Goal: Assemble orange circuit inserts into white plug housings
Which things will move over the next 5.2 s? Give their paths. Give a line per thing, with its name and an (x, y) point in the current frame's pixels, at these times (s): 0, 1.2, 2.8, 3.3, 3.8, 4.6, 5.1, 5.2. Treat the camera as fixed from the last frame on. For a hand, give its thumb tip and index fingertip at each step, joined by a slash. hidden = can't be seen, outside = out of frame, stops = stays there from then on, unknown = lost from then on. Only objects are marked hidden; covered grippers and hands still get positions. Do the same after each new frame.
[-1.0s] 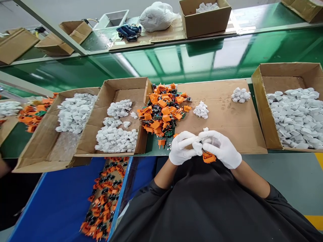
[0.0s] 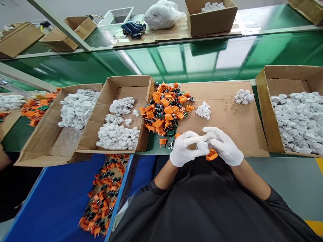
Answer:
orange plug insert with circuit board: (211, 153) (210, 154) (211, 145) (209, 156) (210, 153) (208, 150) (210, 143) (210, 142)
small white plastic piece: (202, 145) (200, 144) hidden (198, 150) (198, 143) (200, 143) (201, 139) (204, 138)
left hand: (209, 152)/(207, 139) (212, 151)/(205, 140) (205, 146)/(206, 139) (207, 154)/(205, 144) (207, 155)/(205, 138) (205, 146)/(205, 134) (203, 146)/(201, 128) (201, 144)/(202, 129)
right hand: (208, 142)/(204, 131) (203, 144)/(200, 133) (202, 149)/(199, 133) (199, 149)/(197, 140) (203, 141)/(200, 133) (202, 144)/(199, 130) (199, 147)/(197, 136) (201, 144)/(201, 134)

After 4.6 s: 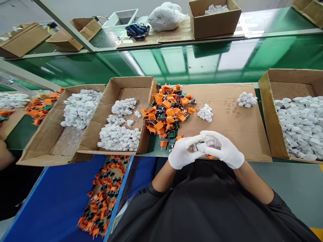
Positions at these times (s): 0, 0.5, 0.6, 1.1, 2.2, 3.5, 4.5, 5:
orange plug insert with circuit board: (209, 155) (211, 146) (212, 146) (211, 146) (208, 152) (209, 153) (209, 149) (211, 148)
small white plastic piece: (201, 147) (202, 143) (206, 141) (201, 144) (204, 141) (203, 144) (206, 143) (207, 143)
left hand: (207, 150)/(207, 137) (205, 150)/(203, 131) (203, 148)/(204, 132) (198, 147)/(203, 149) (200, 138)/(206, 147) (198, 141)/(203, 150) (205, 142)/(205, 150) (201, 144)/(205, 150)
right hand: (204, 148)/(201, 133) (201, 151)/(199, 139) (203, 148)/(202, 138) (199, 149)/(197, 139) (207, 138)/(199, 135) (203, 147)/(196, 140) (205, 141)/(200, 139) (208, 134)/(201, 133)

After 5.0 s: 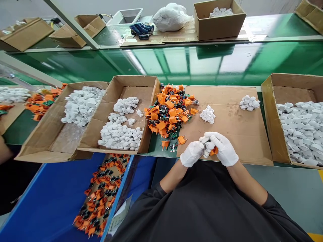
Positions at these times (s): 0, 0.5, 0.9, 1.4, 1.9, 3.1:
orange plug insert with circuit board: (213, 150) (211, 151) (211, 153) (206, 150) (204, 149) (206, 136)
left hand: (204, 146)/(207, 152) (208, 146)/(207, 152) (201, 140)/(204, 152) (198, 137)/(199, 147) (198, 135)/(201, 145) (205, 134)/(207, 129)
right hand: (211, 136)/(204, 135) (208, 144)/(202, 140) (207, 141)/(198, 139) (199, 140)/(197, 135) (198, 145)/(198, 130) (208, 140)/(206, 131)

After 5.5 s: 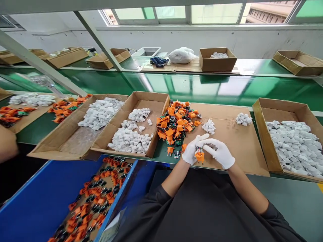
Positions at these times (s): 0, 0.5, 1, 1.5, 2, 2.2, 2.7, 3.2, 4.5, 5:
orange plug insert with circuit board: (199, 155) (204, 157) (204, 153) (196, 152) (203, 148) (204, 149) (209, 147) (212, 148) (201, 98) (201, 98)
small white plastic piece: (199, 144) (202, 145) (205, 141) (201, 136) (204, 134) (205, 134) (206, 134) (208, 135) (202, 95) (202, 95)
left hand: (200, 134)/(208, 135) (202, 135)/(209, 137) (203, 138)/(209, 136) (199, 135)/(208, 137) (202, 133)/(208, 135) (203, 135)/(208, 136) (203, 138)/(206, 135) (206, 140)/(207, 135) (207, 128)/(221, 124) unknown
right hand: (203, 146)/(200, 143) (203, 148)/(202, 142) (205, 147)/(203, 140) (206, 146)/(203, 137) (205, 145)/(204, 139) (205, 144)/(204, 140) (206, 144)/(205, 137) (208, 144)/(205, 137) (237, 117)/(237, 111) unknown

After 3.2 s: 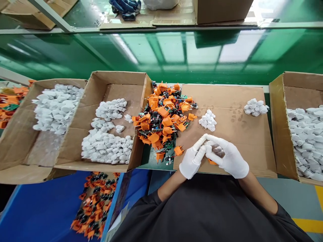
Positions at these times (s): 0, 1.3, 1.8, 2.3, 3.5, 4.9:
orange plug insert with circuit board: (213, 159) (196, 88) stops
small white plastic piece: (208, 148) (198, 81) stops
left hand: (204, 147)/(206, 135) (207, 233)/(246, 210) unknown
right hand: (207, 152)/(204, 143) (253, 116)/(254, 104) unknown

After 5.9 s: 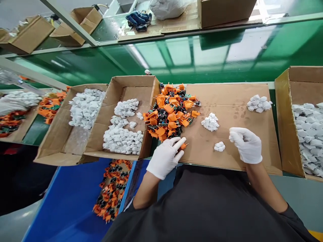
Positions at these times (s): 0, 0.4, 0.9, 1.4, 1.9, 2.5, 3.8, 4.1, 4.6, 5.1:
orange plug insert with circuit board: (182, 146) (198, 141) (202, 141) (217, 147) (211, 150) (212, 146) (220, 145) (217, 144) (218, 146) (215, 151)
left hand: (182, 149)/(187, 140) (196, 146)/(201, 132) (192, 144)/(195, 137) (213, 143)/(212, 131) (211, 140)/(211, 130) (211, 145)/(209, 132) (209, 141)/(208, 125) (207, 139)/(209, 128) (206, 139)/(211, 131) (208, 139)/(215, 132)
right hand: (230, 133)/(229, 131) (224, 135)/(225, 128) (218, 140)/(214, 136) (216, 141)/(216, 137) (213, 142)/(212, 139) (213, 143)/(212, 136) (209, 145)/(212, 134) (209, 147)/(208, 136) (209, 145)/(210, 139) (211, 144)/(211, 141)

